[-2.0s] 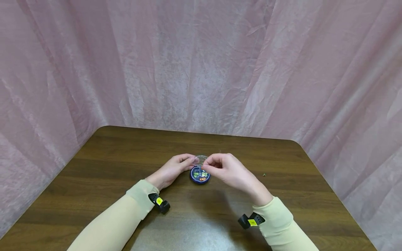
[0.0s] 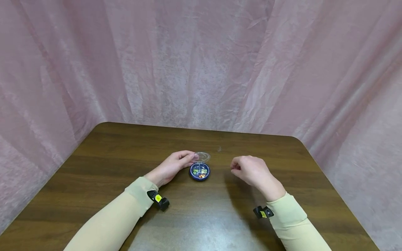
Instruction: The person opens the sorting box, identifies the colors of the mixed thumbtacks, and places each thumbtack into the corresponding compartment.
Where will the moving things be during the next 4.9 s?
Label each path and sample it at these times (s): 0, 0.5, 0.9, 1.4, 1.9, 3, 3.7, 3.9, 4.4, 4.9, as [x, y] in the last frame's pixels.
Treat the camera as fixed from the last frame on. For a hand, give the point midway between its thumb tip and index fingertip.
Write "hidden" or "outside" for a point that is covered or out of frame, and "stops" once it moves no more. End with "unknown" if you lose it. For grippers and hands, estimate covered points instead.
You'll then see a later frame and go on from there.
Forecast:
red thumbtack: [254, 183] [254, 183] hidden hidden hidden hidden hidden hidden hidden [229, 171]
right hand: [231, 171] [249, 174] [254, 182] [258, 182] [261, 182] [260, 181] [242, 181] [240, 180] [233, 176] [228, 173]

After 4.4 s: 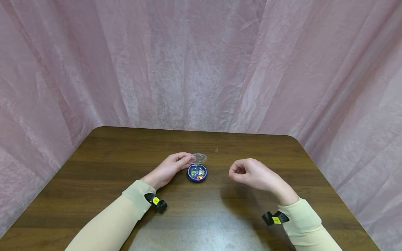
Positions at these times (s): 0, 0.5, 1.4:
red thumbtack: hidden [224, 172] [217, 163]
right hand: [229, 177] [224, 174] [216, 166]

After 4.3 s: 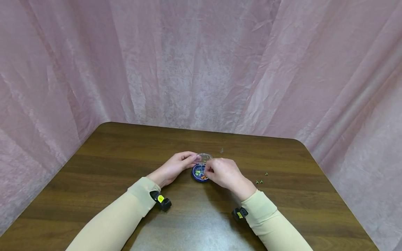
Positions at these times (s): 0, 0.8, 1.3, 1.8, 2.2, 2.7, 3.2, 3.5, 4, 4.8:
right hand: [204, 173] [205, 175] [215, 173] [235, 172] [247, 174] [255, 177] [257, 178] [258, 179] [260, 179] [263, 179]

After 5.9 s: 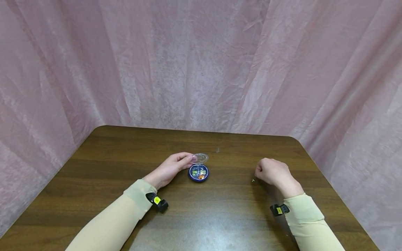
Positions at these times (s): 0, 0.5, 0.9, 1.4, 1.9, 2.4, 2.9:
green thumbtack: hidden [241, 167] [234, 164] [230, 163] [231, 164] [231, 162] [214, 159]
right hand: [259, 175] [242, 168] [233, 165] [230, 164] [231, 167] [230, 166] [215, 160]

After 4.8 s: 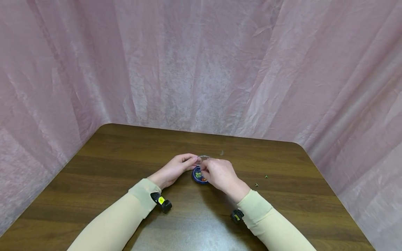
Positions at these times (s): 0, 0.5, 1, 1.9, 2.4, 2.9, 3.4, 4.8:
right hand: [201, 172] [213, 170] [234, 169] [262, 170] [265, 173] stops

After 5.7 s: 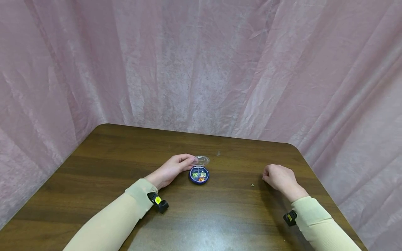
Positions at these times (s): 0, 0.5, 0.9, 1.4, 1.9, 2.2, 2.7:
green thumbtack: hidden hidden hidden [226, 167] [219, 163] [218, 161] [219, 157]
right hand: [263, 178] [257, 173] [242, 169] [226, 166] [219, 164] [216, 162] [218, 160]

